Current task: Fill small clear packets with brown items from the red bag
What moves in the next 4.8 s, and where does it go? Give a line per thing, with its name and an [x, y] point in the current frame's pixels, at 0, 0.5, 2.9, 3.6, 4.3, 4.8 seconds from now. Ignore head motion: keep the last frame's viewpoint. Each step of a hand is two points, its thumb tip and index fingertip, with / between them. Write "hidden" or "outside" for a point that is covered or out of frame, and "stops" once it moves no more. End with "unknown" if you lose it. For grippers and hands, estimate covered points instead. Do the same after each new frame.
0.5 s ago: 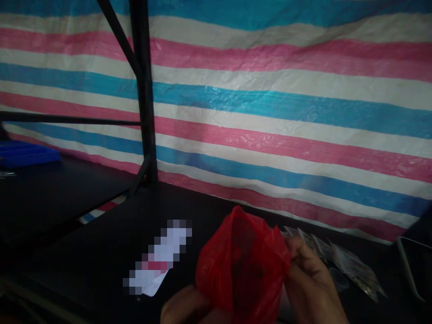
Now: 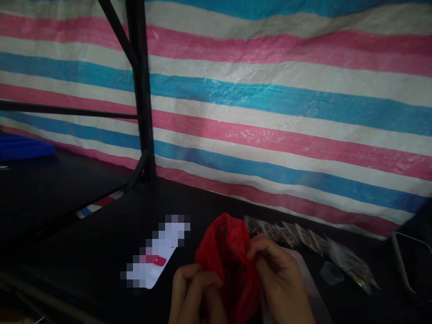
red plastic bag: [227, 261] [228, 258] [223, 252] stops
small clear zip packet: hidden hidden [326, 265] [277, 264] [270, 264] [274, 263]
digital kitchen scale: [305, 288] [305, 288] [305, 288] [293, 286] [296, 284] [301, 278]
right hand: [259, 249]/[257, 257] [263, 247]/[254, 246] [333, 260]/[324, 248] outside/[295, 268] [324, 314]/[308, 259] [333, 278]/[315, 262]

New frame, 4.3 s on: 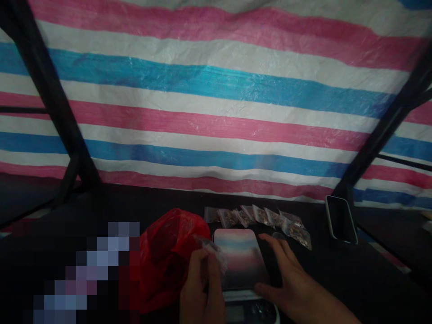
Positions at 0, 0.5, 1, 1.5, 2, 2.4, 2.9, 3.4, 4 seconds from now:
red plastic bag: [170, 257] [170, 257] [170, 257] [170, 257] [170, 257] [170, 257] [170, 257] [177, 255] [166, 267]
small clear zip packet: [213, 253] [209, 252] [205, 251] [182, 239] [189, 239] [207, 244] [175, 242] [191, 231] [171, 236]
right hand: [262, 282]/[255, 236] [262, 251]/[253, 239] [202, 260]/[197, 269] [184, 243]/[181, 255] [191, 259]/[184, 262] [215, 234]/[212, 241] [193, 221]/[191, 218] [198, 224]/[194, 211] [182, 225]/[175, 219]

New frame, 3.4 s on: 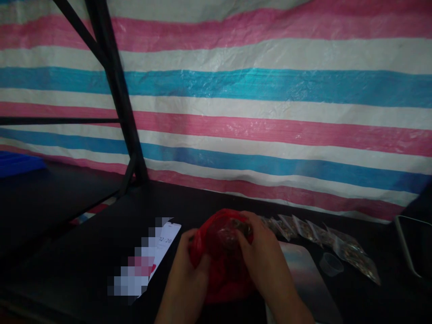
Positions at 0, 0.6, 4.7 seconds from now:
red plastic bag: [220, 257] [214, 268] [210, 249]
small clear zip packet: [233, 234] [217, 237] [401, 301]
small clear zip packet: [358, 260] [358, 260] [228, 243]
left hand: [209, 247]/[202, 231] [196, 231]/[186, 229] [226, 234]/[226, 257]
right hand: [240, 229]/[235, 214] [229, 228]/[220, 221] [256, 221]/[250, 215]

